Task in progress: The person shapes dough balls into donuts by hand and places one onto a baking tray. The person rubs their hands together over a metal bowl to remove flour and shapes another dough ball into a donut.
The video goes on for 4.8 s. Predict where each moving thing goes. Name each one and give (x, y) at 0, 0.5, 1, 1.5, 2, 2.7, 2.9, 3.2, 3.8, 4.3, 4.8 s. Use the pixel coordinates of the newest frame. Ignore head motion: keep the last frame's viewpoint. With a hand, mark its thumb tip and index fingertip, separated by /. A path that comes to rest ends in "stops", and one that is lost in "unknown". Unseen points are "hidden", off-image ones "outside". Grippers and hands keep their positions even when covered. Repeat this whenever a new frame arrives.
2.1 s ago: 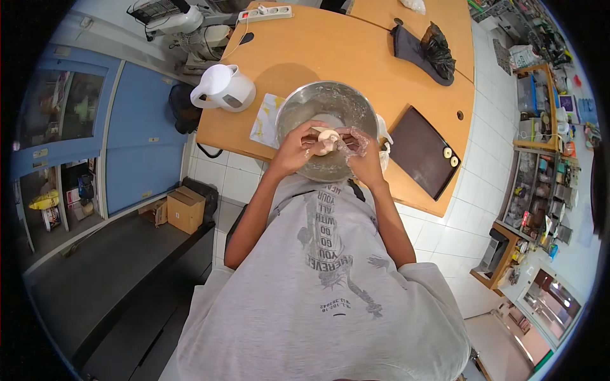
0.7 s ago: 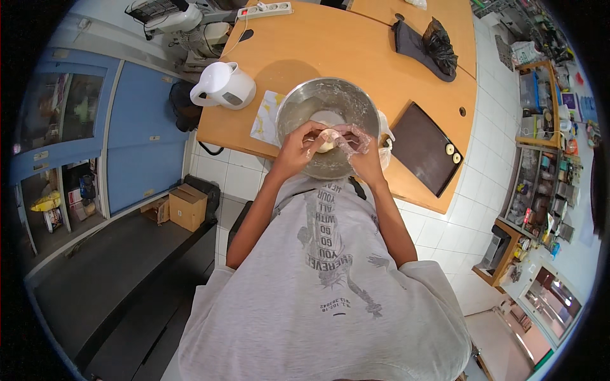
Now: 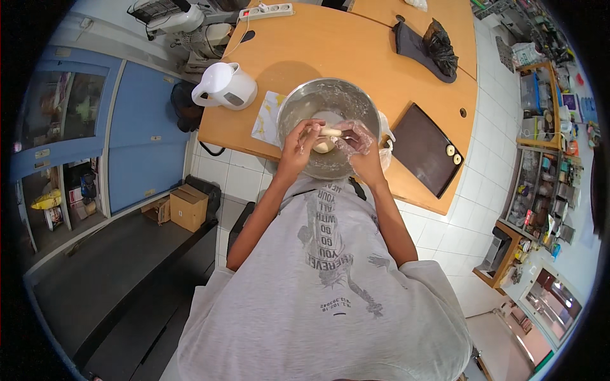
left hand: (320, 130)/(324, 125) (319, 132)/(324, 126) (330, 141)/(330, 130) (323, 135)/(322, 127) (320, 132)/(318, 124) (327, 134)/(327, 129) (327, 132)/(326, 129) (323, 131)/(324, 128) (329, 140)/(327, 127) stops

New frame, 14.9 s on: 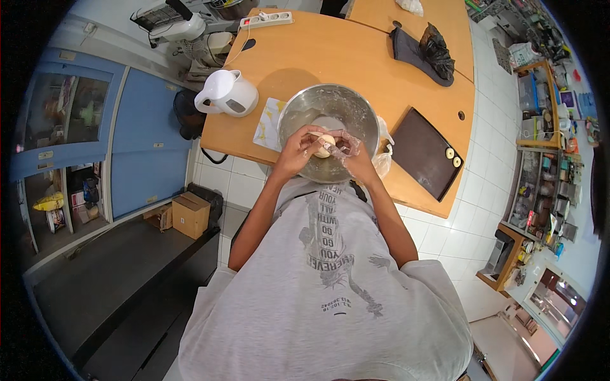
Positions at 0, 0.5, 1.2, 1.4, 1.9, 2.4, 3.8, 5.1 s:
ring-shaped dough donut: (326, 142) (327, 142) (336, 144) (347, 148) (386, 158) (413, 163) (418, 173) (449, 178)
left hand: (322, 143)/(323, 130) (321, 142)/(321, 129) (329, 147)/(330, 136) (343, 154)/(345, 140) (380, 160)/(383, 149) (410, 164)/(408, 157) (415, 175)/(418, 169) (453, 171)/(451, 170)
right hand: (328, 147)/(326, 136) (330, 148)/(329, 137) (341, 150)/(342, 138) (352, 152)/(354, 140) (398, 160)/(391, 154) (421, 165)/(420, 155) (421, 177)/(425, 169) (453, 178)/(451, 174)

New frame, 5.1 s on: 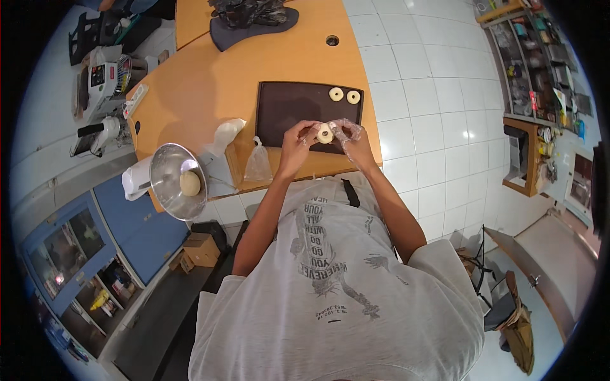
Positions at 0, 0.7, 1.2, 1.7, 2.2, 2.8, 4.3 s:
ring-shaped dough donut: (324, 134) (326, 121) (322, 106) (321, 101) (322, 100) (328, 100) (328, 100)
dark rectangular baking tray: (309, 115) (309, 115) (309, 115) (309, 115) (309, 115) (309, 117) (324, 115)
left hand: (319, 127)/(322, 125) (321, 120)/(322, 118) (312, 96)/(318, 101) (314, 88)/(319, 95) (312, 88)/(314, 94) (253, 113)/(252, 111) (290, 148)/(275, 128)
right hand: (331, 131)/(328, 127) (336, 110)/(329, 111) (335, 96)/(326, 98) (326, 98)/(326, 93) (326, 100)/(326, 93) (361, 124)/(360, 119) (377, 129)/(378, 117)

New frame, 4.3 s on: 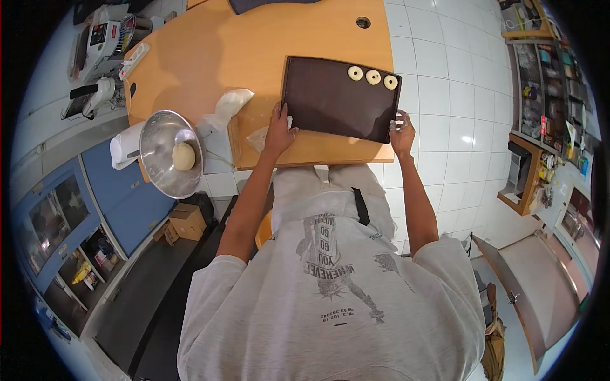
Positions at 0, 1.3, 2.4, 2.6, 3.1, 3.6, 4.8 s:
dark rectangular baking tray: (340, 98) (329, 101) (333, 118) (334, 119) (337, 126) (331, 128) (333, 122)
left hand: (297, 128)/(284, 104) (275, 115)/(269, 102) (295, 142)/(278, 125) (295, 143)/(277, 126) (298, 150)/(281, 131) (295, 158)/(280, 140) (205, 195)/(202, 188)
right hand: (393, 122)/(396, 110) (386, 122)/(389, 110) (389, 132)/(392, 120) (390, 132)/(393, 120) (390, 140)/(394, 126) (386, 148)/(395, 135) (216, 176)/(211, 168)

